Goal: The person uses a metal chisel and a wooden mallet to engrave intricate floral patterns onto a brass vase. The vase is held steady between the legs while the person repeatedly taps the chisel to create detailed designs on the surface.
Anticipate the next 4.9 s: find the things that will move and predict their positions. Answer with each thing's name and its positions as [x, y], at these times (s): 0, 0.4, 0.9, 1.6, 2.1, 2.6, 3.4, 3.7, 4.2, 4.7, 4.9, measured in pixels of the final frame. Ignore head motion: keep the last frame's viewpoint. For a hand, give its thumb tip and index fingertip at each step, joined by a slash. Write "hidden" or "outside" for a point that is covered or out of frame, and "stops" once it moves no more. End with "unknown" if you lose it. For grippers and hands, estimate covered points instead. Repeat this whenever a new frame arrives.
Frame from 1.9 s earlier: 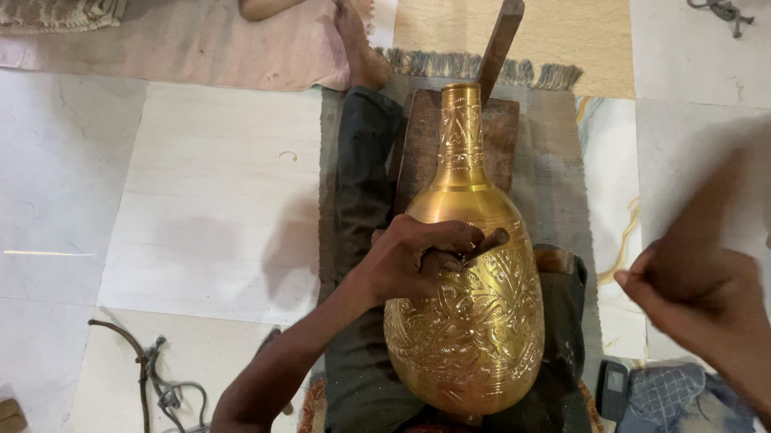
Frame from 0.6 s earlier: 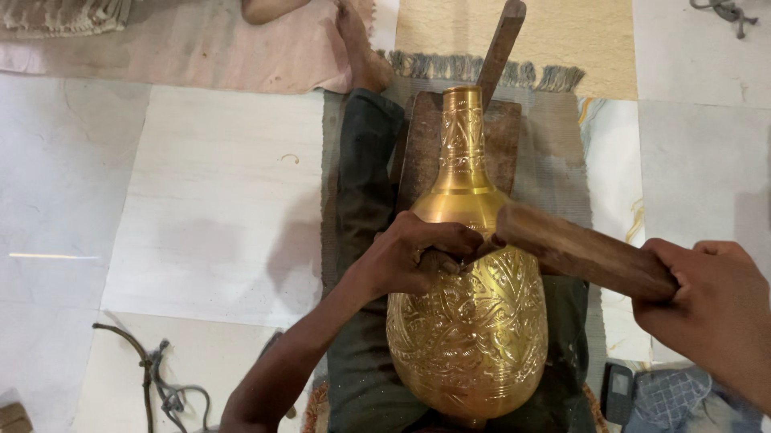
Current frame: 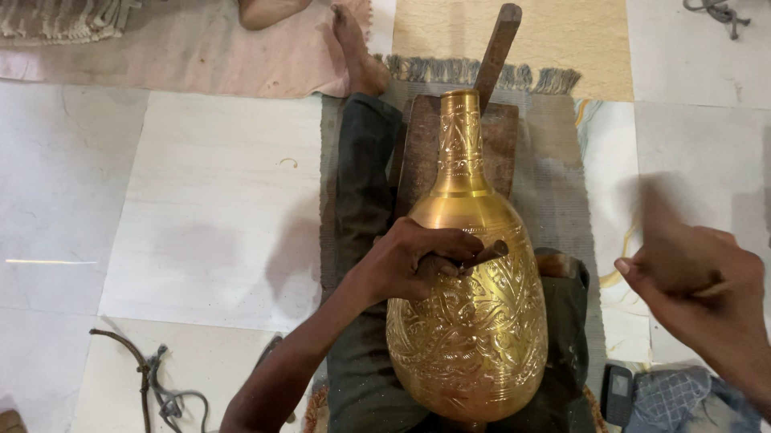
engraved brass vase: [466, 289] [466, 289] [466, 289] [461, 276] [471, 288] [472, 293] [469, 266] stops
metal chisel: [484, 255] [478, 249] [301, 308] hidden hidden hidden [372, 270] [406, 338] [462, 332] [525, 360] [544, 382]
wooden mallet stick: [669, 235] [584, 263] [589, 334] [531, 335] [523, 329] [558, 344] [645, 367] [634, 415] [612, 352] [655, 382] [702, 412]
left hand: [442, 266]/[478, 248] [442, 263]/[467, 237] [317, 316]/[306, 304] [440, 117]/[435, 110] [464, 104]/[449, 120] [463, 93]/[469, 94] [388, 287]/[383, 259] [438, 346]/[424, 322] [455, 368]/[455, 303] [514, 389]/[530, 339] [524, 396]/[553, 373]
right hand: [611, 269]/[632, 262] [627, 313]/[643, 303] [557, 364]/[550, 331] [534, 333]/[497, 317] [524, 335]/[489, 303] [539, 343]/[509, 303] [542, 401]/[559, 377] outside/[536, 426] [543, 415]/[553, 409] [577, 425]/[589, 419] [599, 428]/[616, 426]

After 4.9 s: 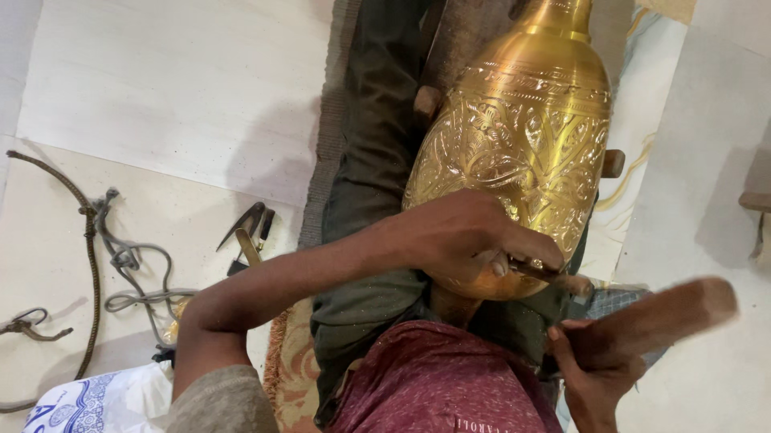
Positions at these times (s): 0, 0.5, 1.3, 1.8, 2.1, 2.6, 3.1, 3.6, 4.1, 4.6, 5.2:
metal chisel: [548, 277] [550, 291] [563, 294] [564, 293] [562, 286] [563, 284] [564, 279] [551, 266] [531, 257] [526, 247] [483, 221]
wooden mallet stick: [648, 325] [629, 352] [712, 399] [706, 392] [650, 332] [679, 330] [740, 343] [699, 310] [658, 281] [732, 303] [620, 204]
left hand: [523, 288]/[562, 268] [513, 272]/[566, 283] [526, 269]/[584, 286] [516, 264]/[577, 285] [513, 264]/[568, 276] [509, 255]/[578, 270] [506, 256]/[566, 262] [510, 274]/[553, 251] [490, 262]/[534, 242] [473, 240]/[519, 229] [449, 239]/[482, 200]
right hand: [554, 330]/[568, 330] [614, 356]/[619, 373] [630, 354]/[635, 367] [647, 345]/[661, 370] [650, 334]/[665, 353] [662, 335]/[679, 324] [664, 319]/[678, 333] [688, 313]/[695, 313] [682, 318]/[679, 300] [683, 300]/[695, 298] [598, 279]/[625, 262]

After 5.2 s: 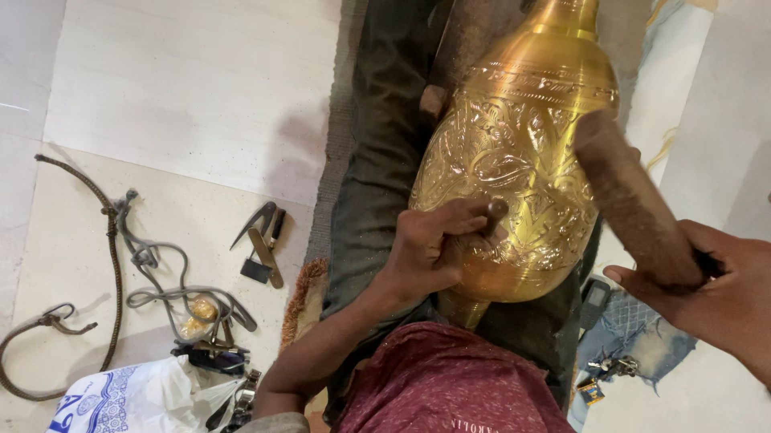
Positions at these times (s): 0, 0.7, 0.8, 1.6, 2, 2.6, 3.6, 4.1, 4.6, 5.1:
metal chisel: [492, 220] [514, 240] [494, 240] [492, 237] [480, 239] [481, 226] [469, 241] [467, 231] [465, 244] [464, 234]
wooden mallet stick: [636, 202] [683, 230] [628, 238] [619, 220] [607, 222] [610, 191] [588, 213] [587, 195] [582, 211] [587, 205]
left hand: [458, 238]/[490, 199] [467, 256]/[508, 222] [475, 265]/[504, 216] [465, 261]/[495, 221] [453, 245]/[484, 213] [456, 240]/[479, 215] [451, 243]/[482, 218] [450, 245]/[471, 215] [457, 248]/[464, 230] [463, 251]/[468, 217]
right hand: [613, 279]/[641, 262] [699, 280]/[696, 255] [711, 277]/[709, 258] [708, 261]/[702, 243] [707, 269]/[695, 230] [707, 258]/[692, 217] [709, 256]/[691, 220] [715, 245]/[698, 205] [695, 249]/[695, 219] [719, 259]/[701, 219]

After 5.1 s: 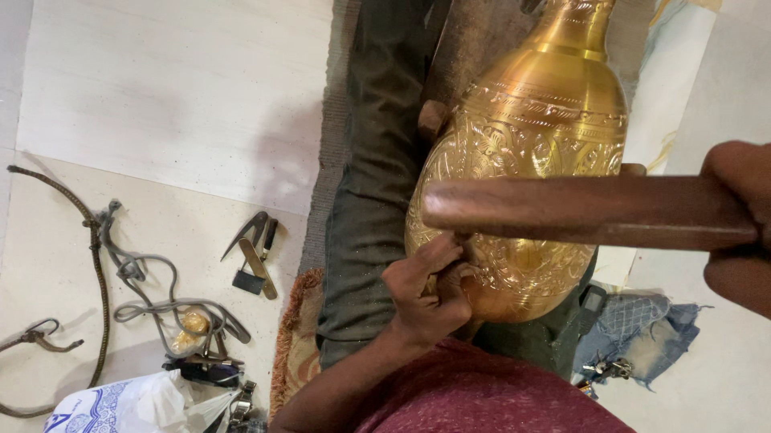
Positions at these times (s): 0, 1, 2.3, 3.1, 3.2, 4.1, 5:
metal chisel: [461, 245] [463, 261] [450, 273] [445, 272] [443, 286] [442, 283] [445, 279]
wooden mallet stick: [584, 210] [567, 226] [455, 223] [436, 224] [465, 242] [436, 242] [443, 239]
left hand: [460, 262]/[466, 229] [453, 269]/[460, 247] [443, 269]/[444, 262] [445, 275]/[440, 264] [445, 271]/[446, 264] [440, 275]/[442, 264] [452, 277]/[445, 269]
right hand: [716, 268]/[699, 227] [710, 259]/[705, 222] [593, 239]/[504, 192] [588, 231]/[473, 188] [596, 251]/[479, 186] [570, 245]/[479, 214] [563, 255]/[464, 204]

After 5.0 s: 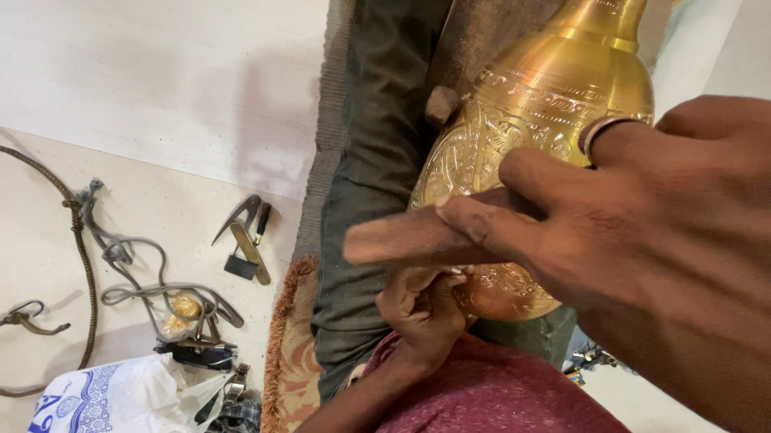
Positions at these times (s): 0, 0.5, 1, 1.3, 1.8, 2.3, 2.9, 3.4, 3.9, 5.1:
metal chisel: [442, 271] [436, 265] [424, 255] [330, 214] [408, 198] [505, 222] [493, 221] [494, 224] [495, 227] hidden
wooden mallet stick: [443, 235] [408, 223] [431, 214] [744, 148] [570, 275] [558, 209] [576, 165] [503, 209] [558, 92] [504, 215]
left hand: [449, 269]/[443, 260] [444, 271]/[436, 265] [426, 250]/[398, 227] [350, 225]/[330, 208] [430, 225]/[419, 201] [470, 242]/[502, 205] [469, 245]/[491, 211] [448, 254]/[474, 227] [471, 241]/[492, 215] [448, 244]/[479, 229]
right hand: [568, 256]/[467, 199] [545, 255]/[443, 196] [562, 229]/[457, 154] [672, 211]/[686, 207] [527, 303]/[528, 295] [536, 274]/[559, 273] [651, 232]/[652, 196] [652, 279]/[637, 233] [628, 225]/[641, 187] [641, 263]/[645, 222]

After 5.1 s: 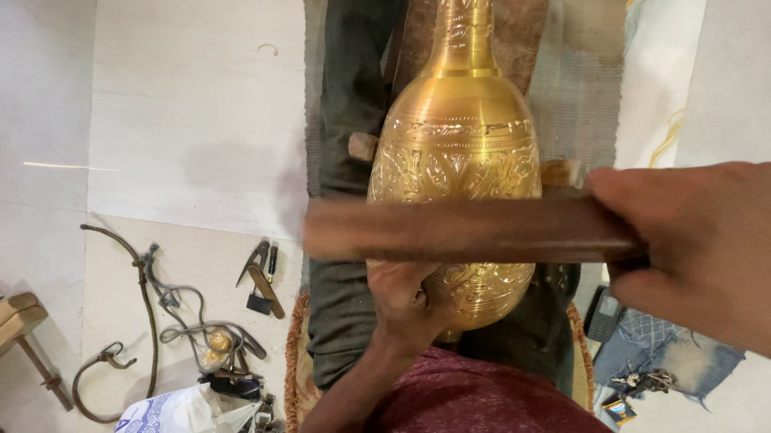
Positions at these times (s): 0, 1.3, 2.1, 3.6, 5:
wooden mallet stick: [472, 231] [481, 236] [468, 241] [590, 174] [461, 224]
left hand: [434, 266]/[458, 248] [445, 265]/[462, 247] [440, 267]/[455, 246] [434, 255]/[418, 218] [417, 259]/[435, 243]
right hand: [619, 262]/[609, 219] [615, 264]/[609, 225] [603, 266]/[606, 231] [541, 267]/[551, 253] [586, 286]/[594, 251]

